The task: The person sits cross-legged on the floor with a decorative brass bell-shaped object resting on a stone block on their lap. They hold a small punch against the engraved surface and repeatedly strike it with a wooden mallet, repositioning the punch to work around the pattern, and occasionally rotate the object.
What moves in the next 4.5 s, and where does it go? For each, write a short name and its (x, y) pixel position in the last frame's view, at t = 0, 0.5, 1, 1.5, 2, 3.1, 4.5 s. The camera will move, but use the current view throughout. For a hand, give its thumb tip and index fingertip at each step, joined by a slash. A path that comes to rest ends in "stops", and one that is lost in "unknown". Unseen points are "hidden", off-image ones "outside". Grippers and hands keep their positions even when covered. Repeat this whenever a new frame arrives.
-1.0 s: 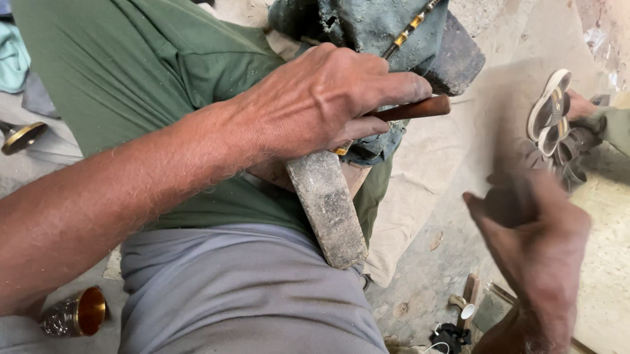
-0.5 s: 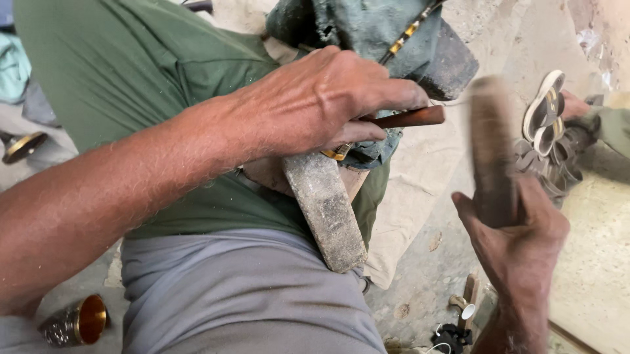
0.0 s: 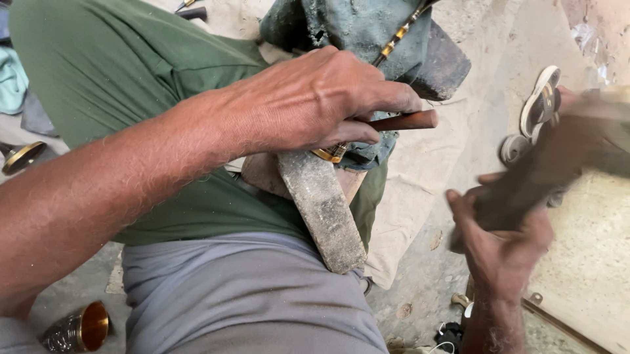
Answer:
small brown metal punch: (398, 122) (397, 125) (397, 130) (396, 132) (397, 134) (361, 58) (354, 101)
dark wooden mallet stick: (546, 172) (552, 192) (542, 186) (483, 172) (466, 173) (472, 235) (459, 115)
engraved black and brass goblet: (333, 150) (333, 150) (333, 150) (333, 150) (333, 150) (336, 129) (345, 155)
left hand: (374, 147)/(420, 108) (376, 147)/(418, 109) (372, 149)/(418, 111) (375, 150)/(423, 115) (374, 148)/(419, 118) (357, 95)/(371, 34) (361, 118)/(358, 85)
right hand: (454, 198)/(480, 189) (450, 197)/(478, 189) (449, 202)/(472, 194) (445, 203)/(470, 195) (445, 205)/(470, 198) (375, 192)/(393, 185) (519, 168)/(539, 145)

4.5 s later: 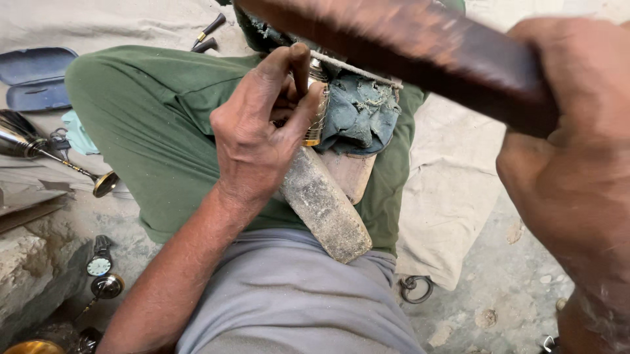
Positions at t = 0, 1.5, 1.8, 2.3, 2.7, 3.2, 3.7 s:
small brown metal punch: (300, 71) (317, 82) (320, 81) (325, 86) (329, 87) (334, 89) (345, 69)
dark wooden mallet stick: (423, 54) (460, 88) (429, 85) (469, 77) (429, 87) (479, 86) (551, 97)
left hand: (319, 88)/(293, 52) (323, 97)/(315, 59) (325, 99)/(323, 60) (329, 103)/(325, 65) (330, 103)/(331, 62) (333, 107)/(339, 66) (337, 102)/(347, 48)
right hand: (525, 99)/(531, 59) (514, 136)/(513, 106) (517, 140)/(524, 109) (508, 138)/(523, 113) (503, 141)/(515, 114) (499, 139)/(511, 119) (470, 161)/(494, 139)

